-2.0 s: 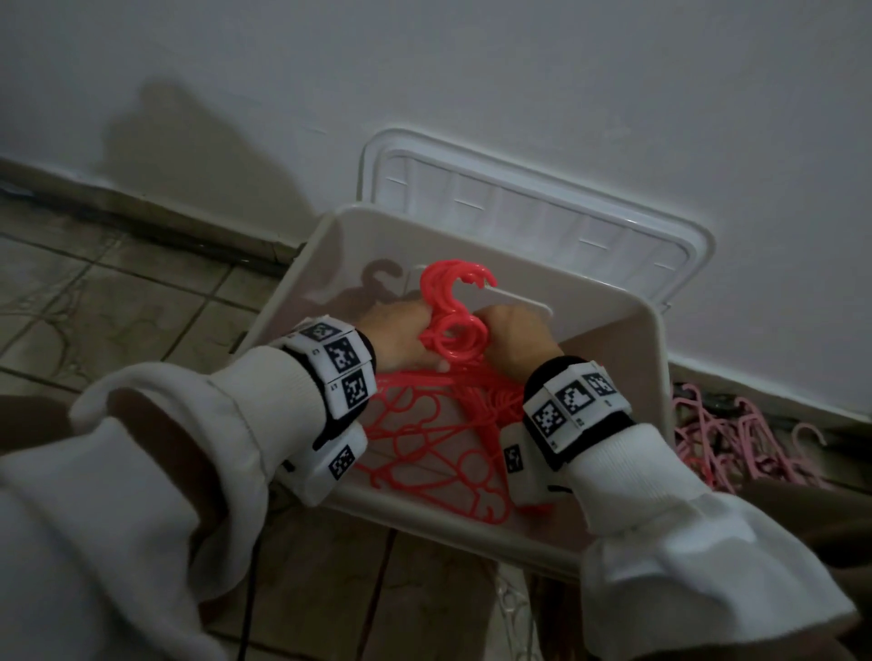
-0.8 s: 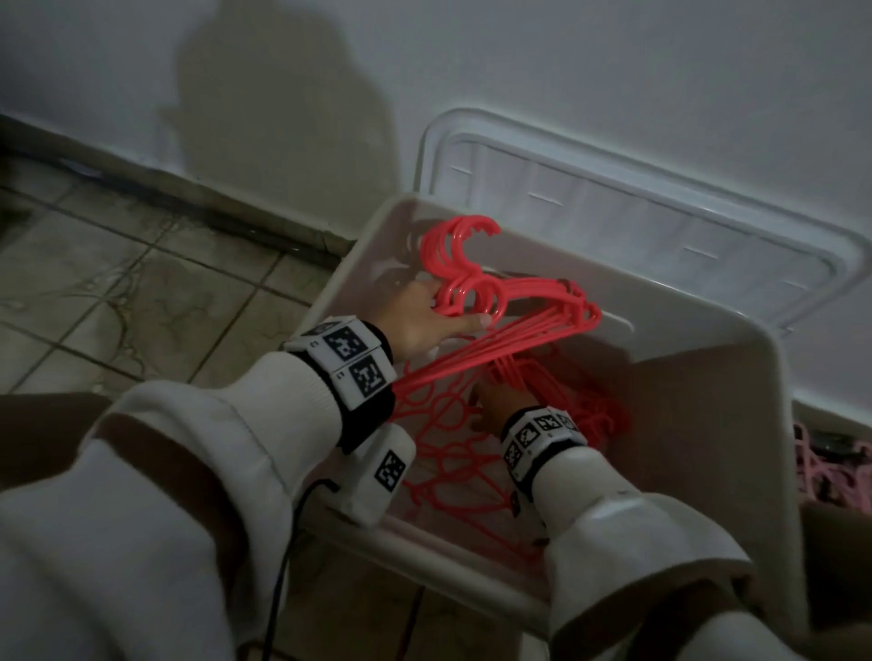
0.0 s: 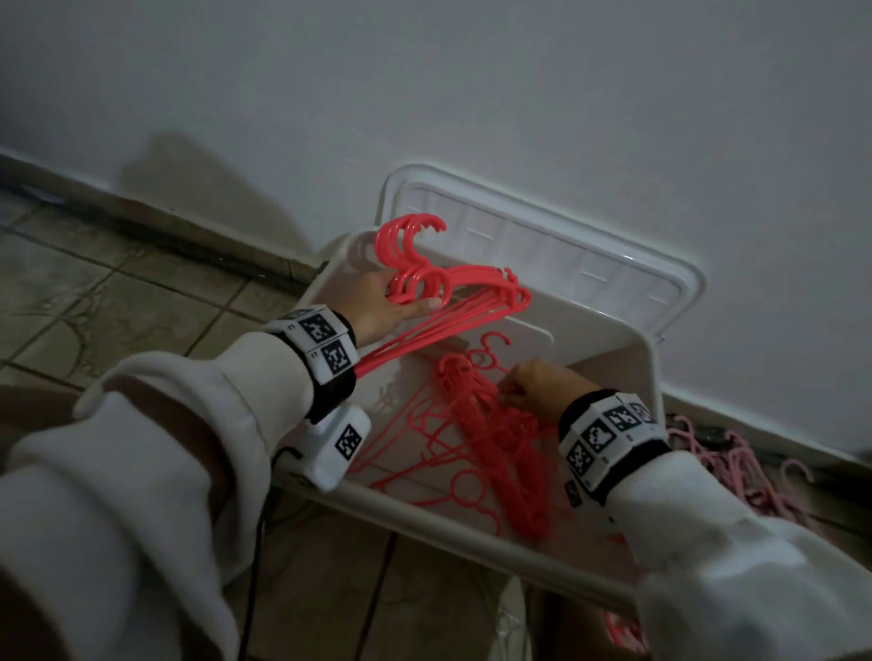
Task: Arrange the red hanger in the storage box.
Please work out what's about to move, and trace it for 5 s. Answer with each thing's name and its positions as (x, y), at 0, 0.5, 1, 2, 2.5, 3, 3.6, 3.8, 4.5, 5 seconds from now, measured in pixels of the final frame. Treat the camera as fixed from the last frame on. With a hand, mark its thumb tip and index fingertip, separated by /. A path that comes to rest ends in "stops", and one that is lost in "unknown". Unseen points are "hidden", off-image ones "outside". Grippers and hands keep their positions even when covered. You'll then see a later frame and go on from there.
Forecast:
bunch of red hangers: (425, 300) (419, 301) (426, 311) (425, 313) (415, 310) (439, 330) (416, 314) (424, 321) (451, 353) (444, 359)
red plastic hanger: (497, 429) (524, 452) (518, 435) (526, 397) (530, 398) (519, 391) (507, 430) (481, 414) (473, 367) (459, 369)
left hand: (447, 299)/(421, 299) (435, 306)/(422, 285) (443, 311)/(421, 308) (443, 314)/(432, 290) (432, 312)/(424, 307) (457, 334)/(434, 332) (426, 312)/(420, 313) (449, 321)/(443, 319) (476, 394)/(465, 355) (439, 383)/(441, 365)
right hand: (499, 398)/(511, 402) (509, 404)/(508, 397) (514, 413)/(508, 407) (540, 337)/(548, 350) (525, 343)/(563, 359) (499, 346)/(521, 342) (531, 327)/(526, 338) (520, 313)/(496, 323) (489, 302)/(492, 319) (475, 313)/(476, 317)

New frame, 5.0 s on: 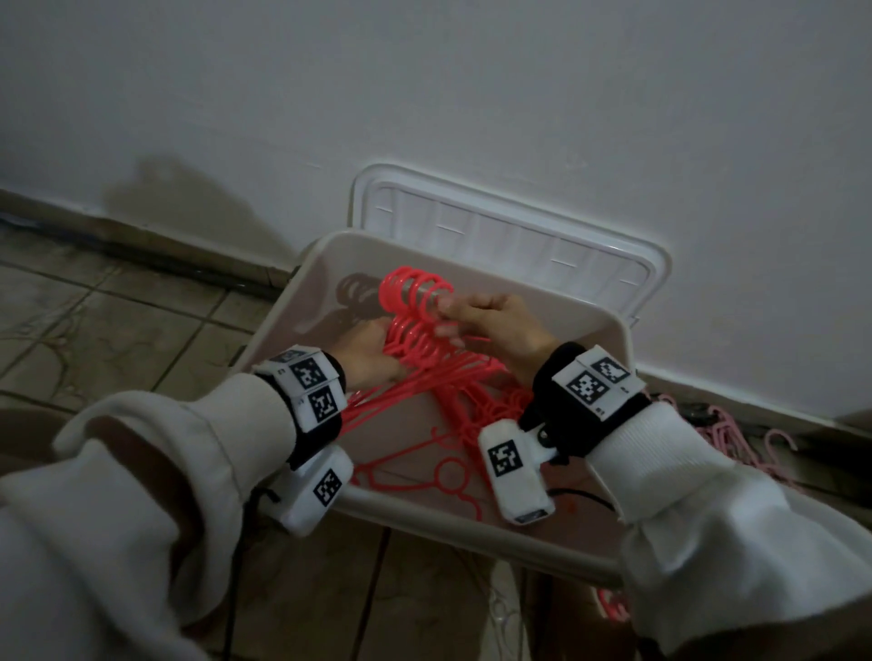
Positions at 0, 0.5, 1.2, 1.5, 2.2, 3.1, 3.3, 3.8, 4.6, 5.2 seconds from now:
bunch of red hangers: (417, 352) (397, 321) (383, 313) (381, 312) (385, 325) (395, 317) (397, 321) (396, 317) (400, 324) (415, 327)
red plastic hanger: hidden (503, 374) (501, 359) (503, 358) (507, 357) (513, 371) (513, 371) (506, 373) stops
left hand: (415, 376)/(415, 359) (360, 346)/(374, 329) (370, 344)/(363, 315) (363, 344)/(365, 301) (359, 351)/(357, 329) (417, 337)/(405, 314) (421, 328)/(402, 321) (420, 322)/(407, 309) (404, 317)/(396, 330) (425, 354)/(432, 319)
right hand: (443, 305)/(444, 308) (482, 355)/(484, 349) (515, 307)/(508, 331) (518, 301)/(509, 328) (514, 293)/(498, 308) (498, 314)/(503, 321) (502, 319)/(503, 319) (483, 340)/(486, 329) (473, 332)/(477, 318) (467, 346)/(486, 299)

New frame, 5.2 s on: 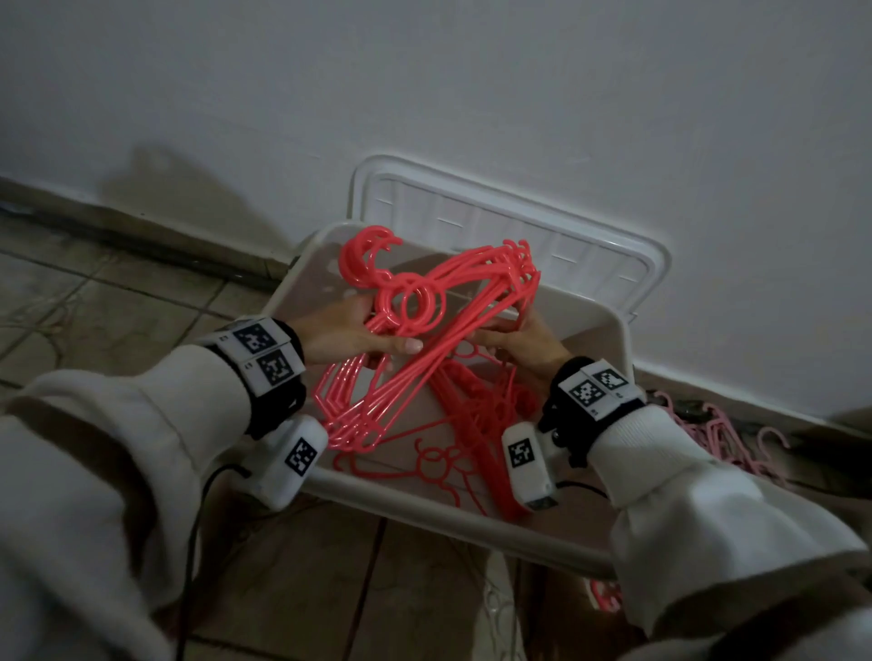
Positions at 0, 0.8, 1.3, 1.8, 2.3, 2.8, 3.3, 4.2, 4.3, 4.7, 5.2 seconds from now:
bunch of red hangers: (414, 320) (421, 308) (381, 276) (393, 267) (405, 296) (408, 310) (404, 295) (419, 304) (409, 296) (398, 288) (395, 285)
red plastic hanger: (504, 363) (485, 357) (514, 356) (524, 352) (535, 359) (542, 360) (514, 358) (484, 378) (481, 366) (480, 337) (464, 347)
red plastic hanger: hidden hidden (498, 312) (504, 314) (508, 314) (510, 317) (498, 335) (428, 410) stops
left hand: (424, 346)/(432, 312) (430, 319)/(426, 304) (386, 303)/(375, 272) (383, 264)/(370, 250) (420, 332)/(416, 285) (411, 315)/(410, 301) (433, 297)/(411, 310) (421, 319)/(414, 304) (415, 312)/(404, 295) (404, 306)/(394, 284) (402, 307)/(395, 283)
right hand: (466, 340)/(485, 293) (473, 337)/(468, 338) (493, 333)/(482, 326) (499, 326)/(495, 326) (519, 332)/(517, 327) (527, 321)/(519, 320) (506, 323)/(504, 331) (513, 315)/(509, 329) (529, 306)/(527, 313) (563, 309)/(551, 311) (511, 367)/(521, 353)

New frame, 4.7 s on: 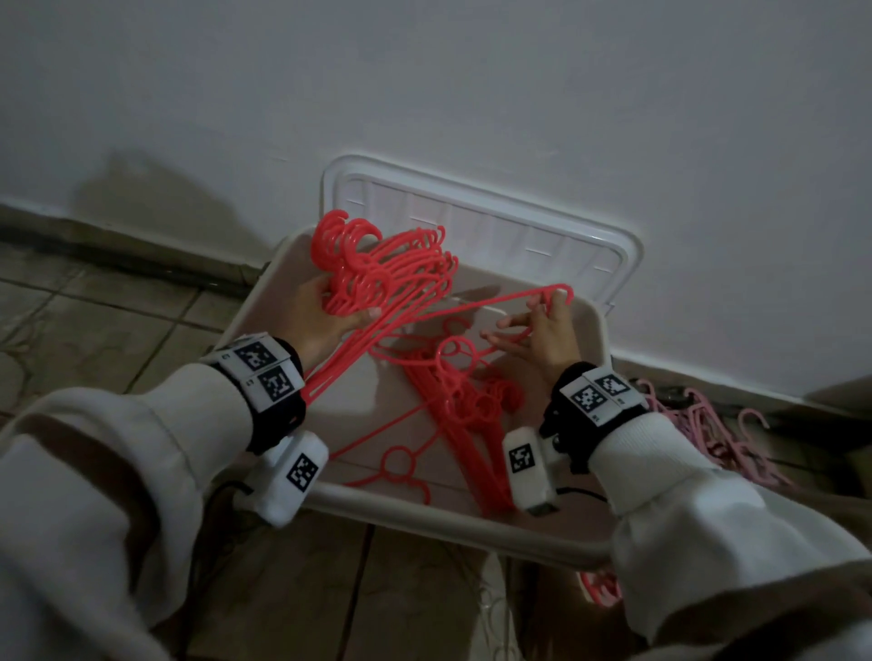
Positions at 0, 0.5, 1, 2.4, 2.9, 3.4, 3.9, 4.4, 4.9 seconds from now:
bunch of red hangers: (372, 289) (368, 287) (356, 278) (345, 257) (339, 274) (341, 272) (355, 290) (366, 278) (341, 279)
red plastic hanger: (458, 335) (443, 346) (453, 325) (453, 316) (448, 322) (450, 326) (477, 326) (495, 332) (503, 308)
left hand: (379, 307)/(368, 286) (377, 309)/(368, 285) (371, 291)/(361, 268) (338, 258)/(316, 273) (339, 272)/(316, 287) (341, 269)/(326, 284) (356, 295)/(346, 295) (364, 269)/(351, 288) (342, 250)/(333, 284)
right hand: (539, 303)/(526, 305) (491, 363)/(500, 349) (520, 355)/(524, 334) (513, 352)/(515, 344) (493, 375)/(478, 367) (489, 354)/(502, 346) (540, 345)/(549, 338) (558, 345)/(568, 342) (563, 346)/(575, 341)

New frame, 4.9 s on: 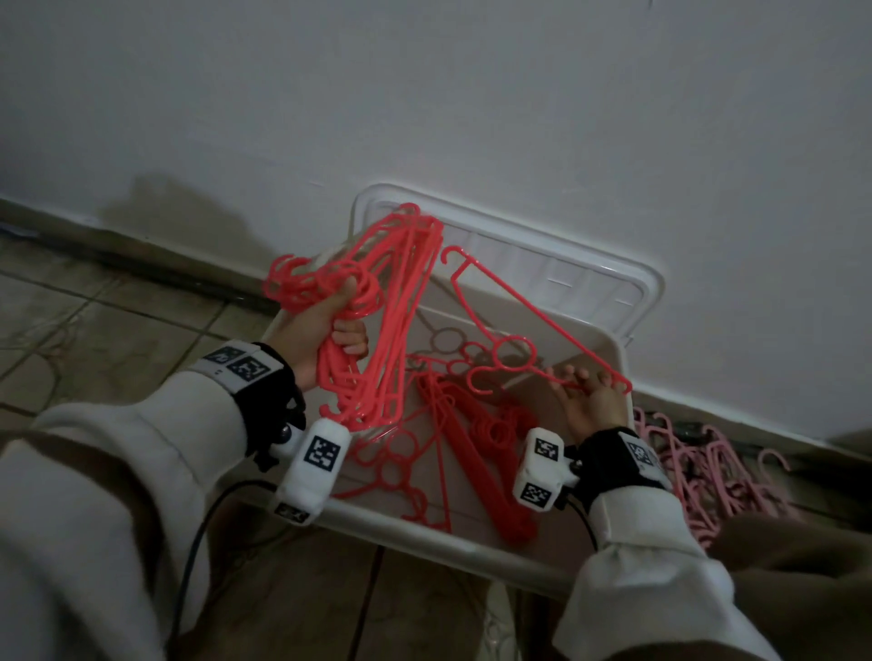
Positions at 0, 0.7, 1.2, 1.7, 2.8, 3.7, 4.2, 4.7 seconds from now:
bunch of red hangers: (371, 303) (382, 301) (411, 319) (434, 368) (443, 380) (454, 369) (419, 344) (412, 339)
red plastic hanger: (523, 337) (556, 320) (503, 376) (455, 402) hidden hidden hidden hidden
left hand: (374, 276)/(363, 307) (395, 312)/(386, 298) (426, 334)/(418, 323) (445, 392)/(456, 352) (448, 419)/(456, 373) (451, 413)/(452, 358) (405, 361)/(410, 336) (402, 353)/(402, 338)
right hand: (582, 377)/(595, 372) (654, 309)/(632, 312) (559, 315)/(546, 332) (511, 378)/(495, 377) (496, 358)/(484, 368) (495, 346)/(489, 341) (438, 420)/(433, 413) (382, 423)/(375, 426)

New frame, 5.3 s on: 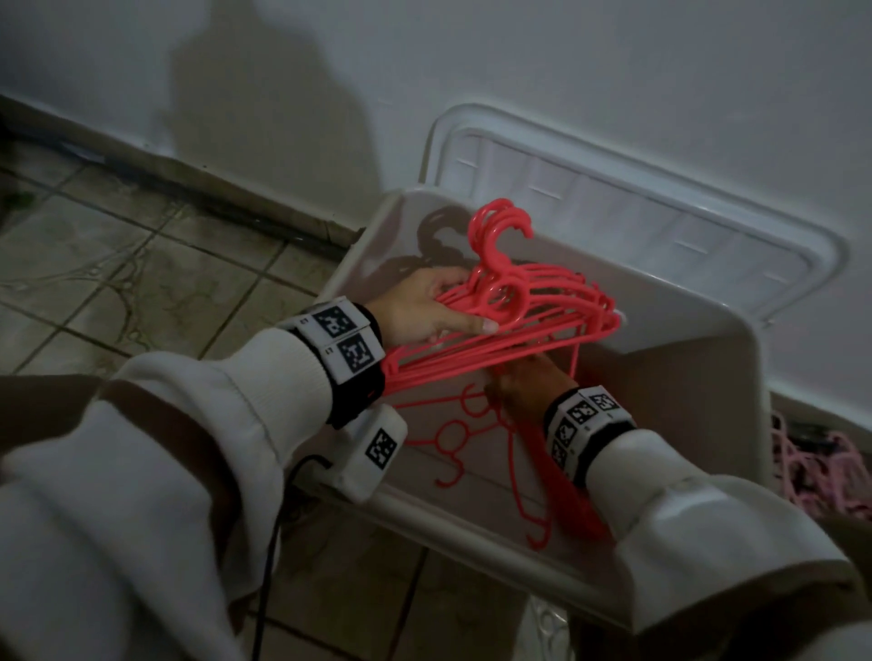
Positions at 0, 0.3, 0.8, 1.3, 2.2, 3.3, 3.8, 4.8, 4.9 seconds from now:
bunch of red hangers: (501, 313) (494, 305) (502, 303) (502, 328) (494, 320) (488, 309) (496, 318) (509, 314) (518, 321)
red plastic hanger: (501, 416) (569, 428) (584, 433) (524, 398) hidden hidden hidden hidden hidden
red plastic hanger: (452, 424) (452, 424) (452, 424) (452, 424) (504, 459) (484, 412) (575, 439) (634, 449) (601, 428)
left hand: (493, 327)/(494, 300) (490, 321)/(493, 290) (505, 324)/(505, 278) (515, 346)/(509, 323) (455, 342)/(480, 299) (452, 344)/(473, 300) (461, 346)/(490, 303) (488, 345)/(500, 297) (501, 353)/(510, 310)
right hand: (498, 398)/(486, 395) (528, 418)/(522, 418) (538, 432)/(527, 427) (584, 360)/(573, 354) (492, 448)/(490, 432) (475, 408)/(456, 396) (557, 429)/(543, 441) (643, 405)/(631, 409) (609, 392)/(591, 394)

